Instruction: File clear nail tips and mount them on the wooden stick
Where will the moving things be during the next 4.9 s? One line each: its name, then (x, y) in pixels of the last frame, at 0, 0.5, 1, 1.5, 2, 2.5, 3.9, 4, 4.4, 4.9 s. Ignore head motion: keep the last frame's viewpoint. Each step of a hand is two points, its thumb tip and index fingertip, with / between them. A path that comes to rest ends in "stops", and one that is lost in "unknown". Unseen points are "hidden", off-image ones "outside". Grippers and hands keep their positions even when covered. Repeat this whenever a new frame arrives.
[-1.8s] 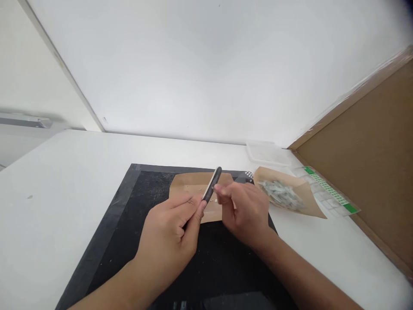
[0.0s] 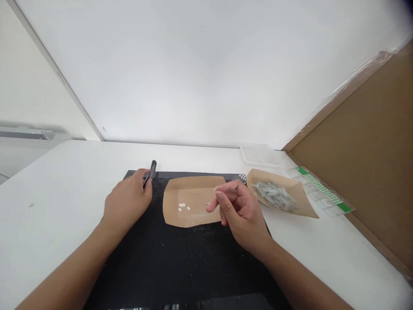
black nail file: (146, 181) (179, 191) (151, 181) (158, 191) (149, 185) stops
clear nail tip: (216, 189) (205, 199) (209, 202) (205, 203) (202, 210) (203, 208) (201, 205) (202, 204) (205, 201) (212, 195)
left hand: (150, 179)/(150, 174) (180, 194)/(185, 178) (154, 181)/(146, 166) (165, 183)/(160, 190) (197, 214)/(208, 210) (198, 211)/(206, 215) (191, 207)/(199, 207) (187, 203)/(193, 202) (189, 199)/(193, 200) (185, 198)/(190, 198)
right hand: (219, 192)/(219, 194) (208, 204)/(206, 205) (210, 206)/(214, 205) (208, 208)/(209, 208) (206, 209)/(210, 215) (205, 212)/(209, 218) (204, 207)/(209, 213) (205, 207)/(210, 213) (209, 203)/(212, 209) (215, 198)/(219, 203)

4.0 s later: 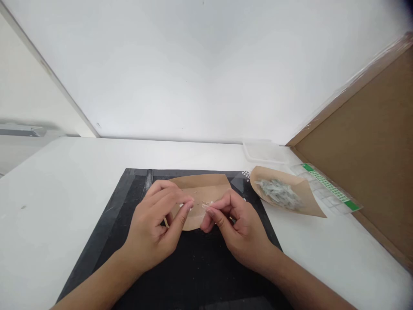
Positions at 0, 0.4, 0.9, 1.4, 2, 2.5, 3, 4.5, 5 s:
clear nail tip: (205, 206) (208, 202) (215, 196) (216, 195) (216, 197) (213, 198) (215, 198) (208, 226) (205, 240)
left hand: (188, 205)/(195, 204) (190, 200)/(195, 201) (186, 199)/(191, 199) (180, 194)/(179, 204) (189, 201)/(189, 207) (189, 202)/(184, 211) (179, 196)/(193, 185) (201, 225)/(209, 226) (201, 238)/(203, 241)
right hand: (208, 209)/(213, 215) (211, 205)/(215, 211) (218, 199)/(223, 204) (219, 199)/(223, 204) (219, 203)/(221, 204) (217, 204)/(220, 206) (218, 203)/(221, 204) (212, 226)/(217, 232) (211, 239)/(222, 248)

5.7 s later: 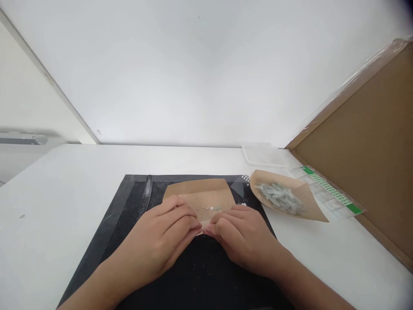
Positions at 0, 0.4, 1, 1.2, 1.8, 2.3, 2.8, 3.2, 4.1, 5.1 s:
clear nail tip: (203, 229) (203, 231) (203, 232) (204, 233) (204, 234) (210, 224) (223, 205) (231, 194) (227, 198) (218, 222)
left hand: (196, 229)/(201, 229) (195, 230)/(199, 230) (196, 231)/(199, 231) (195, 232)/(197, 234) (192, 235)/(199, 238) (189, 224)/(196, 225) (183, 215)/(185, 221) (180, 213)/(179, 222) (191, 217)/(187, 224) (183, 214)/(201, 202)
right hand: (209, 227)/(219, 238) (209, 229)/(218, 238) (209, 233)/(221, 241) (210, 235)/(218, 243) (210, 238)/(218, 245) (213, 226)/(219, 231) (226, 211)/(217, 201) (234, 199)/(227, 191) (229, 199)/(224, 189) (213, 222)/(223, 227)

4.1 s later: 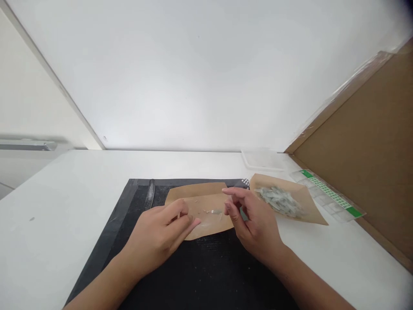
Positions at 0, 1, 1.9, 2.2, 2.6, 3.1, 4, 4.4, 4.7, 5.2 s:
clear nail tip: (226, 201) (217, 223) (206, 220) (215, 213) (216, 212) (208, 217) (205, 233) (214, 226) (214, 218) (218, 225)
left hand: (192, 219)/(188, 226) (184, 216)/(202, 205) (194, 223)/(203, 223) (186, 213)/(191, 213) (186, 209)/(189, 211) (189, 211)/(192, 212) (210, 231)/(200, 226) (182, 202)/(181, 208) (153, 190)/(145, 191) (152, 197)/(147, 202)
right hand: (228, 201)/(223, 192) (213, 223)/(223, 228) (214, 221)/(203, 214) (216, 213)/(220, 215) (221, 208)/(223, 215) (219, 214)/(210, 218) (204, 241)/(199, 234) (210, 227)/(220, 227) (214, 217)/(220, 218) (213, 226)/(219, 229)

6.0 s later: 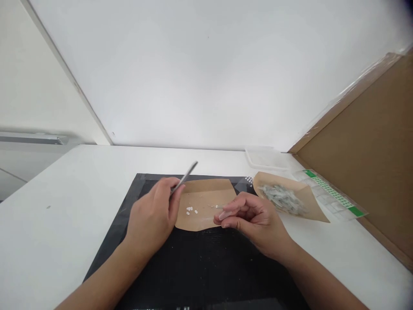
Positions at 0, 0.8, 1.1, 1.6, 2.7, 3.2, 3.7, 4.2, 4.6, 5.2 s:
black nail file: (172, 193) (204, 214) (199, 214) (194, 213) (195, 213) (196, 215) (197, 213) (191, 214) (193, 217) (195, 215)
clear nail tip: (219, 220) (219, 204) (213, 205) (206, 208) (208, 203) (210, 197) (209, 194) (207, 198) (207, 197) (206, 202)
left hand: (180, 189)/(177, 184) (212, 215)/(215, 211) (205, 217)/(202, 235) (201, 212)/(196, 234) (202, 212)/(200, 229) (200, 212)/(200, 226) (200, 211)/(198, 228) (199, 209)/(206, 217) (198, 209)/(205, 216) (199, 209)/(196, 228)
right hand: (224, 222)/(228, 213) (224, 207)/(223, 212) (219, 207)/(219, 216) (212, 204)/(215, 216) (214, 200)/(215, 211) (214, 198)/(216, 209) (214, 195)/(216, 208) (212, 197)/(218, 212) stops

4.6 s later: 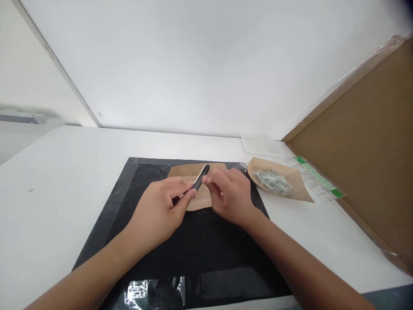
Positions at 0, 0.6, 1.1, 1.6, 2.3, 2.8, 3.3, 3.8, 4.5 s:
black nail file: (192, 190) (192, 189) (193, 185) (194, 182) (198, 183) (201, 189) (194, 183) (194, 185) (200, 188)
clear nail tip: (203, 179) (202, 184) (205, 179) (206, 179) (211, 178) (210, 181) (209, 186) (208, 187) (218, 187)
left hand: (195, 190)/(201, 197) (195, 190)/(192, 208) (194, 187)/(193, 202) (197, 185)/(206, 177) (202, 187)/(209, 173) (203, 190)/(198, 211) (197, 187)/(204, 190) (196, 188)/(202, 172) (201, 190)/(213, 186)
right hand: (207, 180)/(213, 192) (207, 182)/(212, 194) (208, 180)/(212, 192) (207, 183)/(209, 184) (213, 181)/(216, 183) (214, 184)/(216, 191) (211, 188)/(213, 187) (209, 190)/(210, 186) (217, 186)/(220, 193)

